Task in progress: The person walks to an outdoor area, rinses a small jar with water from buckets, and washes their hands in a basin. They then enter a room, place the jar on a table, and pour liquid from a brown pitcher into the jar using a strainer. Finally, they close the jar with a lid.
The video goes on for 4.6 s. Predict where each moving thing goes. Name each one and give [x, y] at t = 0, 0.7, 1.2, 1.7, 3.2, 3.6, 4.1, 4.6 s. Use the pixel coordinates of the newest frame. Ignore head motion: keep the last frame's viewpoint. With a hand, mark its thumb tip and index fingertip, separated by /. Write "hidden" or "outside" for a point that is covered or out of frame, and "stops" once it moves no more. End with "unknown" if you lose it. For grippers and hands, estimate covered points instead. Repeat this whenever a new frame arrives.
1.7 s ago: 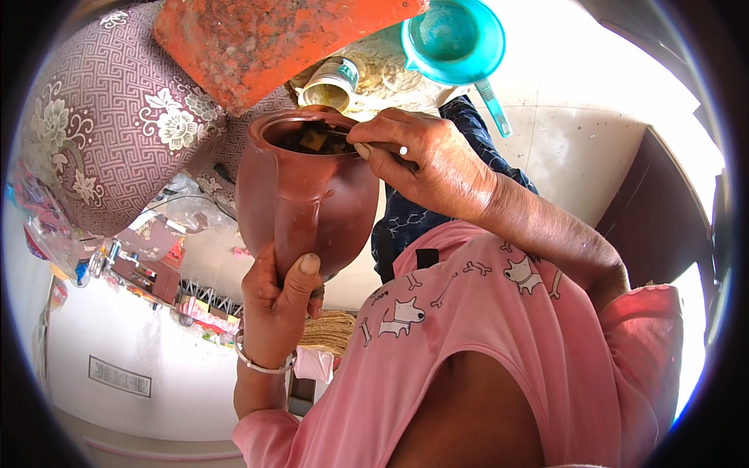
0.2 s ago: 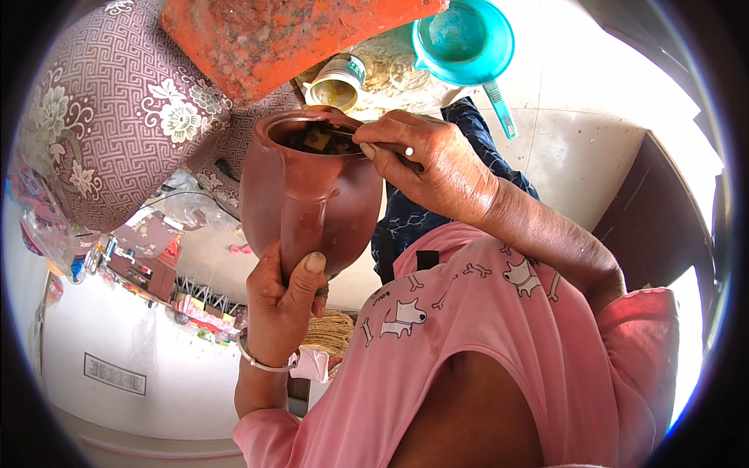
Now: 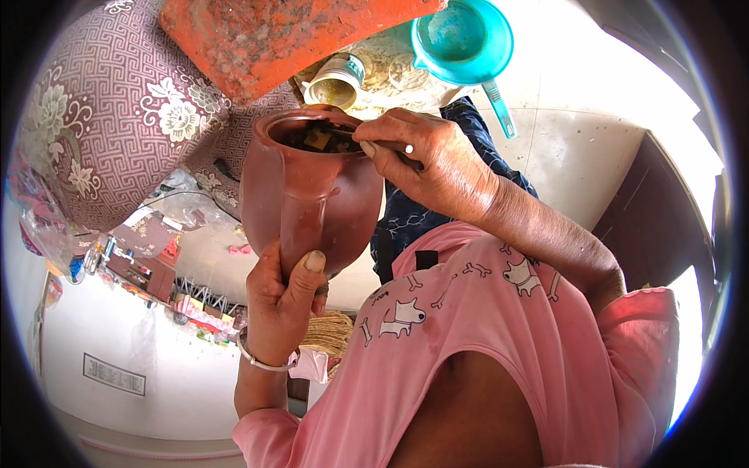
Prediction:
brown clay pitcher: [311, 187] [323, 189] [320, 181] [313, 174] [299, 201] [299, 214] [300, 242] [155, 291]
pair of dark chopsticks: [372, 144] [376, 142] [376, 140] [374, 138] [372, 160] [358, 190] [357, 252] [390, 426]
left hand: [318, 254]/[314, 246] [321, 248]/[317, 254] [321, 244]/[317, 252] [319, 242]/[314, 248] [332, 272]/[314, 262] [339, 272]/[327, 263] [351, 294]/[338, 292] [287, 304]/[268, 296]
right hand: [379, 151]/[364, 134] [384, 146]/[368, 131] [386, 144]/[369, 127] [382, 140]/[368, 125] [378, 168]/[361, 151] [366, 207]/[353, 191] [398, 273]/[369, 267] outside/[510, 465]

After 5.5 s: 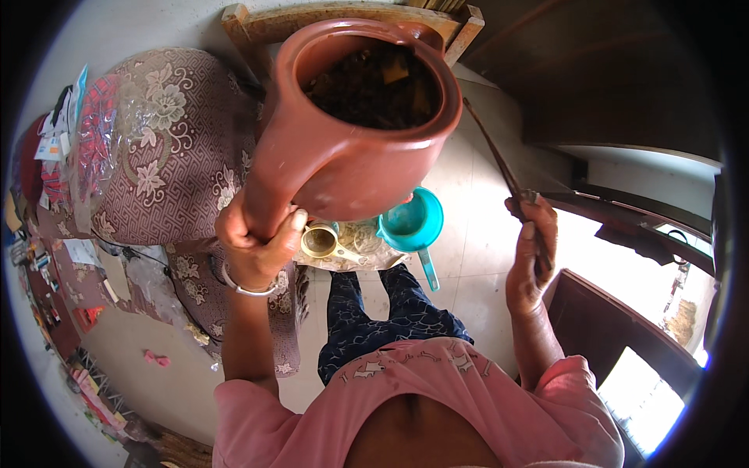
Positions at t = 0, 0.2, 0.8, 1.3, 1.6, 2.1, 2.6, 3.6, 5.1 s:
brown clay pitcher: [360, 123] [340, 137] [313, 174] [327, 180] [321, 182] stops
pair of dark chopsticks: [513, 187] [465, 187] hidden hidden hidden hidden hidden [378, 225] [378, 225]
yellow plastic strainer: [322, 241] [322, 241] [322, 241] [322, 241] [322, 241] [322, 239] [325, 246] [284, 316] [284, 194]
small jar with green label: [323, 230] [323, 230] [323, 230] [323, 230] [323, 230] [323, 230] [327, 232] [282, 267] [262, 305]
left hand: [297, 217]/[283, 201] [270, 230]/[258, 222] [249, 219]/[244, 214] [268, 245]/[243, 222] [297, 271]/[278, 248] [322, 260]/[302, 234] [337, 245]/[316, 216] [307, 274]/[263, 253] [297, 311]/[235, 294]
right hand: [526, 229]/[524, 208] [475, 223]/[471, 207] [389, 222]/[390, 194] [388, 282]/[384, 257] [351, 267]/[357, 241] [357, 260]/[360, 264] [363, 264]/[364, 268] [373, 333]/[355, 320] [377, 287]/[367, 268]

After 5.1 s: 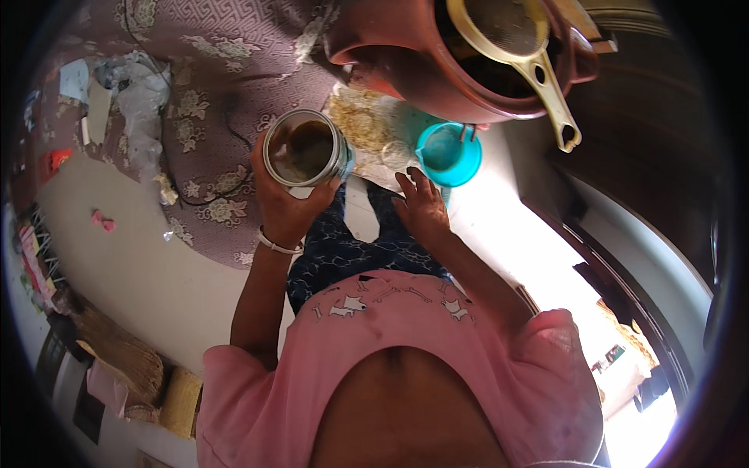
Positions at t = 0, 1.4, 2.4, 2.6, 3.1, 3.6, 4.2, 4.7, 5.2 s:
small jar with green label: [304, 150] [226, 236] [203, 358] [201, 366] [212, 382] [223, 408] [262, 408] [318, 426] [391, 441]
clear plastic lid: [396, 157] [243, 153] [167, 303] [167, 369] [202, 425] [209, 441] [255, 438] [323, 454] [404, 467]
left hand: [334, 179]/[272, 127] [282, 255]/[176, 228] [249, 352]/[175, 360] [231, 358]/[179, 371] [231, 373]/[193, 384] [231, 403]/[207, 407] [270, 396]/[255, 416] [320, 415]/[315, 433] [389, 434]/[391, 445]
right hand: [400, 200]/[401, 176] [264, 118]/[234, 141] [162, 284]/[155, 267] [171, 382]/[134, 325] [217, 410]/[180, 410] [225, 428]/[186, 432] [271, 416]/[241, 422] [332, 431]/[319, 446] [408, 444]/[394, 462]

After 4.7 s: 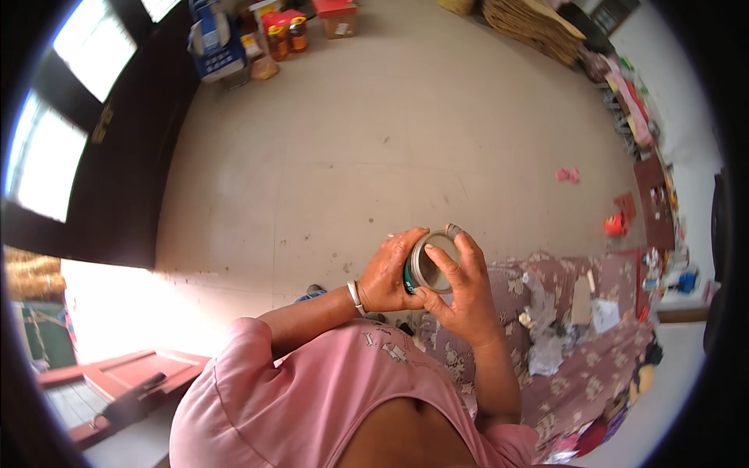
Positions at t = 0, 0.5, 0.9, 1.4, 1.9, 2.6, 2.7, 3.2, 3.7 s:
small jar with green label: [428, 264] [277, 222] [201, 212] [166, 190] [147, 167] [97, 241] [95, 249] [85, 276] [80, 298]
clear plastic lid: [438, 262] [257, 215] [177, 209] [151, 181] [133, 161] [80, 243] [81, 251] [73, 280] [71, 302]
left hand: [432, 294]/[425, 231] [297, 252]/[260, 192] [221, 224]/[181, 198] [188, 192]/[151, 183] [172, 169]/[131, 169] [112, 234]/[86, 249] [110, 243]/[83, 257] [97, 265]/[75, 286] [91, 286]/[73, 312]
right hand: [420, 289]/[433, 247] [258, 257]/[245, 184] [176, 248]/[168, 178] [146, 200]/[140, 166] [140, 184]/[122, 150] [94, 251]/[70, 230] [93, 263]/[71, 248] [83, 293]/[62, 275] [83, 313]/[64, 300]

